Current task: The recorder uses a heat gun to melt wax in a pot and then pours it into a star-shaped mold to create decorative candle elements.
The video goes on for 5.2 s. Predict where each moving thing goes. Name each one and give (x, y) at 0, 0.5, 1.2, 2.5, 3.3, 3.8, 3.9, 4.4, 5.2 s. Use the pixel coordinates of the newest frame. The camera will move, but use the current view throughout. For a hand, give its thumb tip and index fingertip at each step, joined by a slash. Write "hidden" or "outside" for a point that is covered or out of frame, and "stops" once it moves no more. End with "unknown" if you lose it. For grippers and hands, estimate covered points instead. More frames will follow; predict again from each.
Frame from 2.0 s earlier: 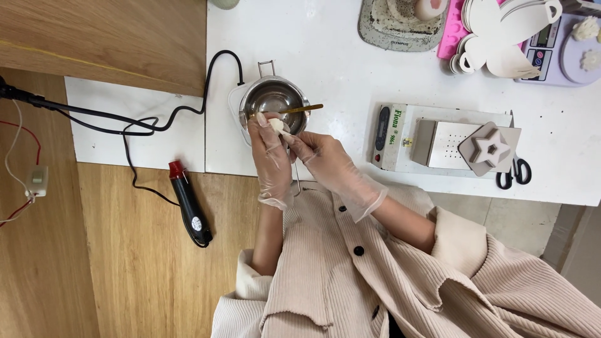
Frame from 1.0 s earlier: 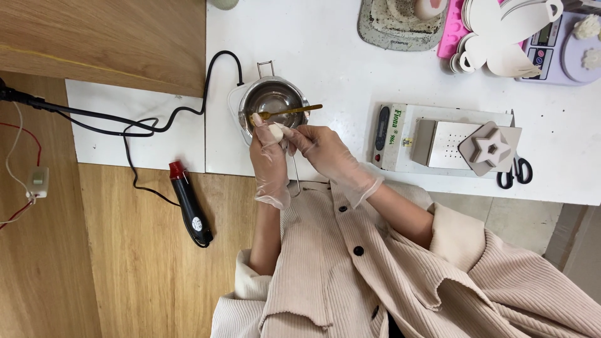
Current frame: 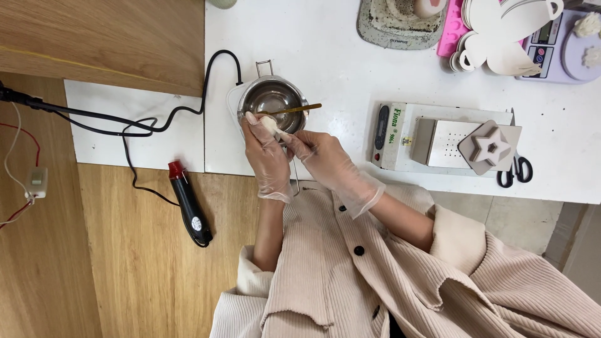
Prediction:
left hand: (250, 117)/(271, 119) (251, 115)/(276, 119) (254, 116)/(272, 123) (245, 120)/(271, 130) (241, 116)/(267, 120) (238, 118)/(268, 125) (238, 120)/(266, 126) (241, 117)/(267, 128) (249, 113)/(280, 126)
right hand: (287, 140)/(286, 147) (287, 137)/(290, 153) (288, 137)/(286, 151) (282, 141)/(284, 152) (283, 146)/(281, 154) (280, 144)/(282, 157) (281, 145)/(282, 158) (281, 143)/(282, 153) (284, 141)/(283, 150)

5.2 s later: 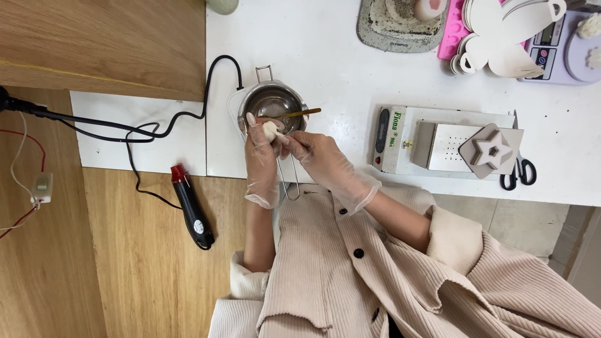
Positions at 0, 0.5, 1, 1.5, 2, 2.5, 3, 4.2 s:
left hand: (248, 115)/(279, 128) (243, 118)/(273, 130) (247, 116)/(280, 137) (251, 116)/(273, 128) (254, 114)/(276, 117) (251, 119)/(275, 124) (255, 120)/(280, 141) (246, 117)/(274, 127)

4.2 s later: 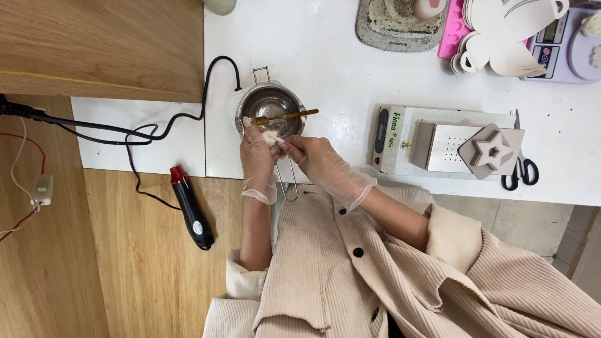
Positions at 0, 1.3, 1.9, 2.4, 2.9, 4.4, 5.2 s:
small cream wax figure: (269, 138) (267, 134) (267, 133) (271, 132) (264, 132) (301, 175) hidden
yellow-handled craft knife: (283, 143) (281, 145) (286, 137) (284, 142) (288, 129) (292, 138) (296, 133)
left hand: (245, 118)/(273, 128) (245, 114)/(274, 131) (251, 119)/(273, 138) (249, 115)/(276, 131) (247, 120)/(273, 135) (304, 174)/(312, 172) (299, 175)/(312, 176)
right hand: (282, 147)/(283, 149) (282, 151)/(281, 152) (287, 143)/(286, 145) (285, 149)/(286, 148) (289, 136)/(291, 144) (294, 143)/(303, 145) (302, 141)/(304, 134)

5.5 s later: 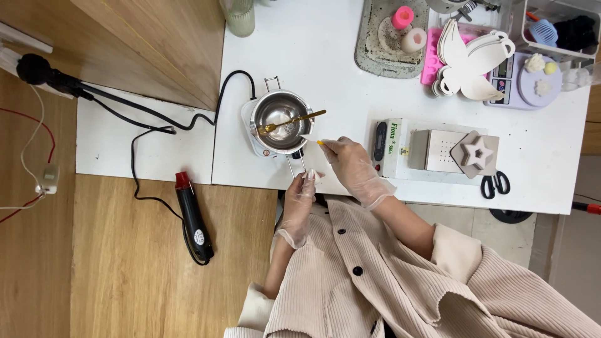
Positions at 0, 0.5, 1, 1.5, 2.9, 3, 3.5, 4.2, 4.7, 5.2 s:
small cream wax figure: hidden hidden (311, 189) (446, 154) (461, 145) stops
yellow-handled craft knife: (318, 142) (357, 170) (539, 136) (497, 142) (522, 149) (498, 154) (360, 152) (315, 156) (313, 149) (310, 150)
pale pink wax star: (476, 153) (476, 153) (476, 153) (478, 153) (492, 156) (465, 162) (319, 166) (289, 156) stops
left hand: (312, 176)/(320, 176) (309, 180)/(315, 179) (324, 188)/(311, 182) (446, 163)/(442, 145) (480, 180)/(452, 150) (472, 178)/(446, 149) (321, 170)/(305, 144) (282, 155)/(280, 137) (284, 153)/(286, 140) (283, 152)/(286, 142)
right hand: (323, 148)/(324, 142) (358, 175)/(359, 164) (509, 152)/(517, 137) (484, 170)/(499, 130) (499, 171)/(520, 142) (477, 177)/(495, 146) (359, 163)/(354, 146) (319, 160)/(321, 151) (317, 153)/(316, 146) (315, 154)/(314, 146)

